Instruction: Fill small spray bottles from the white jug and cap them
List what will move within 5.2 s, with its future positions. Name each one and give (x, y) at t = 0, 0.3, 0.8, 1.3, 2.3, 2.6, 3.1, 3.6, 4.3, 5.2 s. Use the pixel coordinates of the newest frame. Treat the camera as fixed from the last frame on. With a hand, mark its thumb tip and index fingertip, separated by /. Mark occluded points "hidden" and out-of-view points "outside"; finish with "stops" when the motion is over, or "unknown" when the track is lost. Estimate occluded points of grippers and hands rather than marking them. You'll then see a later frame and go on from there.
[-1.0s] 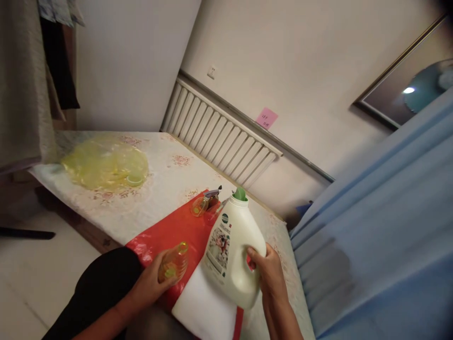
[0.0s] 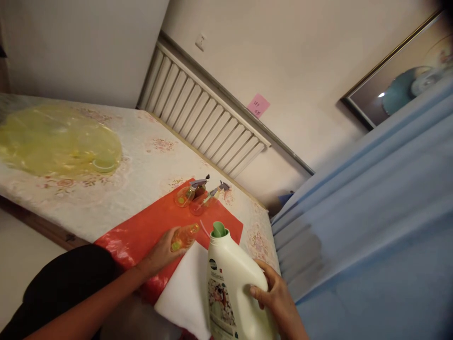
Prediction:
white jug with green spout: (236, 291) (235, 281) (227, 272) (222, 263) (224, 261) stops
left hand: (186, 246)/(181, 228) (186, 243)/(184, 225) (185, 241)/(183, 224) (184, 236)/(183, 218) stops
right hand: (250, 286)/(249, 263) (250, 273)/(246, 257) (242, 262)/(237, 251) (236, 253)/(232, 245) (234, 247)/(231, 239) (233, 246)/(230, 238) (234, 245)/(232, 236) stops

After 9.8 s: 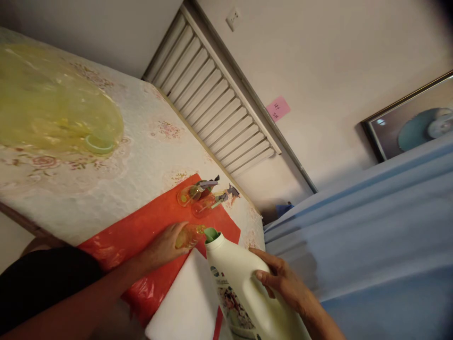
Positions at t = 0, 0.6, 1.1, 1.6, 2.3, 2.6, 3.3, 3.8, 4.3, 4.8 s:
white jug with green spout: (246, 290) (246, 290) (246, 290) (245, 291) (235, 292) (233, 290) (230, 262) (194, 218) (184, 213) (186, 211)
small yellow translucent spray bottle: (190, 236) (190, 236) (190, 235) (190, 236) (188, 236) (188, 237) (177, 248) (166, 272) (168, 271) (166, 266)
left hand: (188, 245)/(189, 223) (190, 244)/(190, 223) (188, 244)/(189, 222) (188, 244)/(190, 223) (189, 244)/(189, 222) (187, 248)/(192, 223) (180, 256)/(175, 233) (168, 281)/(167, 253) (170, 281)/(169, 251) (165, 278)/(166, 247)
right hand: (254, 272)/(244, 251) (254, 272)/(245, 252) (254, 271)/(245, 252) (254, 272)/(245, 252) (248, 281)/(240, 260) (245, 282)/(239, 261) (246, 267)/(244, 256) (213, 236)/(215, 225) (201, 229)/(206, 221) (210, 285)/(207, 278)

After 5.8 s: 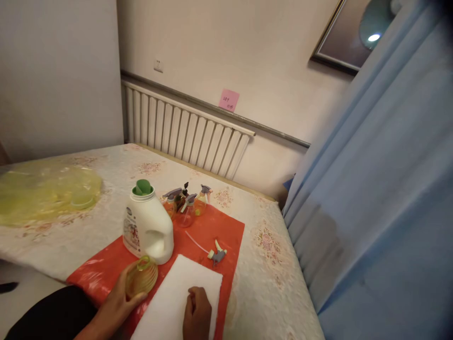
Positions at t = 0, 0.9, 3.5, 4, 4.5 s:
grey and pale yellow spray head with tube: (218, 255) (218, 255) hidden (214, 248) (202, 222)

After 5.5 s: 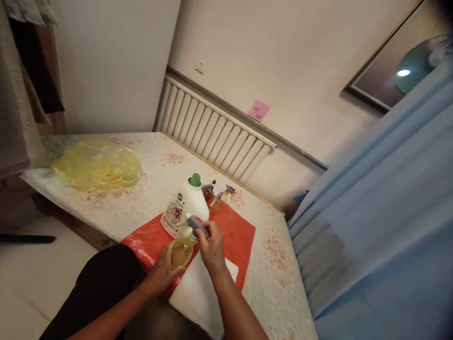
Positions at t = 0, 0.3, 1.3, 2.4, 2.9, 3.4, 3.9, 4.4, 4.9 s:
grey and pale yellow spray head with tube: (195, 227) (193, 229) (193, 233) (194, 233) (195, 232) (193, 233) stops
right hand: (199, 229)/(199, 228) (196, 234)/(195, 233) (184, 243)/(190, 238) (185, 244)/(192, 239) (190, 243)/(190, 237) (193, 244)/(187, 239) (187, 244)/(193, 241) (187, 242)/(187, 240) (186, 242)/(192, 240)

